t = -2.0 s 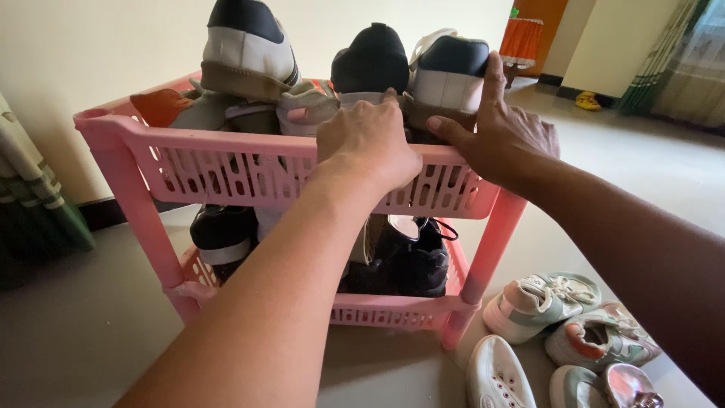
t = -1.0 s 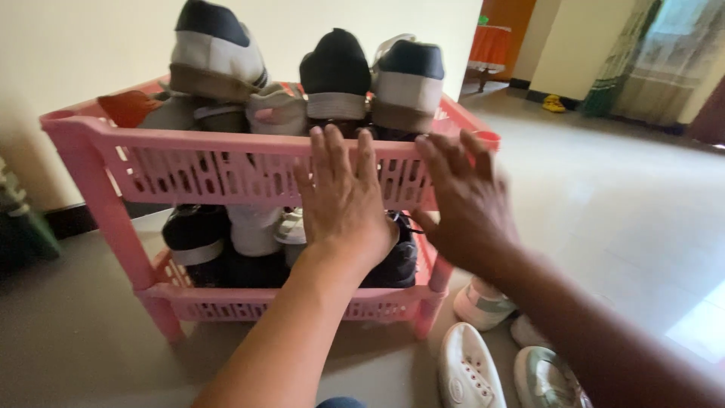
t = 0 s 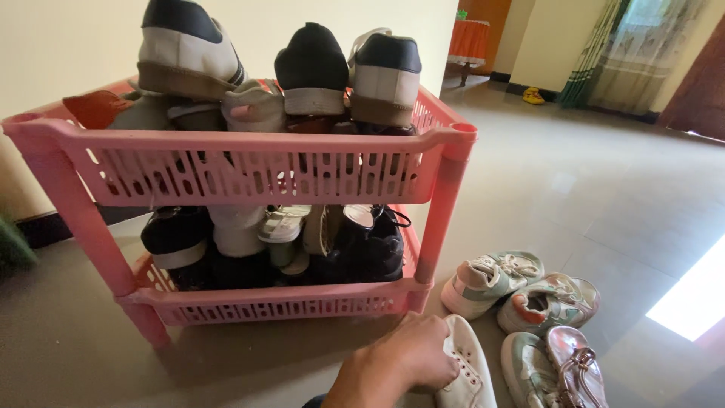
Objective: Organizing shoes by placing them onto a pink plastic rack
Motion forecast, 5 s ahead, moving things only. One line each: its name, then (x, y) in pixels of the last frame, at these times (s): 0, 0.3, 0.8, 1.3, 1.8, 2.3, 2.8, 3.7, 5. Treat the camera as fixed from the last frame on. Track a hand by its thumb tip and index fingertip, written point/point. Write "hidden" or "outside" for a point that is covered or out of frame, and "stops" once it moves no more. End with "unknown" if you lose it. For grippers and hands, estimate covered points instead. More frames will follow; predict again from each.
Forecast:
white low-top sneaker: (464, 369) (437, 377) (347, 315) (256, 278) (250, 297) (265, 297) (284, 273) (277, 252) (286, 227)
left hand: (450, 367)/(437, 348) (417, 321)/(405, 302) (303, 264)/(320, 291) (258, 278)/(269, 276) (230, 241)/(233, 268) (227, 226)/(241, 255) (241, 217)/(257, 230) (243, 210)/(250, 219) (265, 234)/(270, 219)
right hand: outside/(446, 407) (436, 356)/(420, 352) (308, 295)/(296, 288) (254, 219)/(270, 233) (247, 237)/(249, 269) (250, 263)/(246, 251) (278, 236)/(279, 236) (245, 258)/(288, 228) (259, 239)/(298, 215)

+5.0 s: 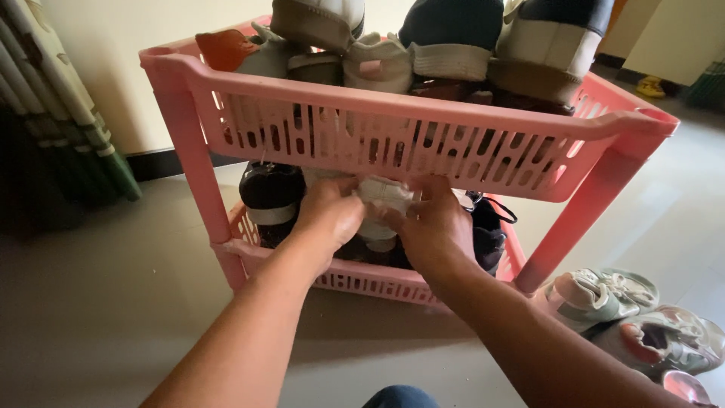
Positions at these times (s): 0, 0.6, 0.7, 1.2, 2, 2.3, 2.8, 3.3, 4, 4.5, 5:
left hand: (375, 208)/(378, 192) (385, 195)/(370, 181) (387, 193)/(370, 185) (384, 189)/(372, 177) (382, 184)/(366, 184) (381, 182)/(368, 182) (383, 177)/(362, 171) (374, 211)/(359, 173) (396, 185)/(366, 158) (387, 192)/(364, 168) (388, 198)/(370, 175)
right hand: (373, 212)/(411, 193) (395, 272)/(404, 203) (396, 269)/(404, 198) (406, 273)/(409, 198) (412, 276)/(407, 203) (413, 279)/(408, 208) (414, 292)/(408, 216) (414, 294)/(406, 216) (415, 294)/(408, 218) (417, 290)/(412, 216) (422, 288)/(421, 217)

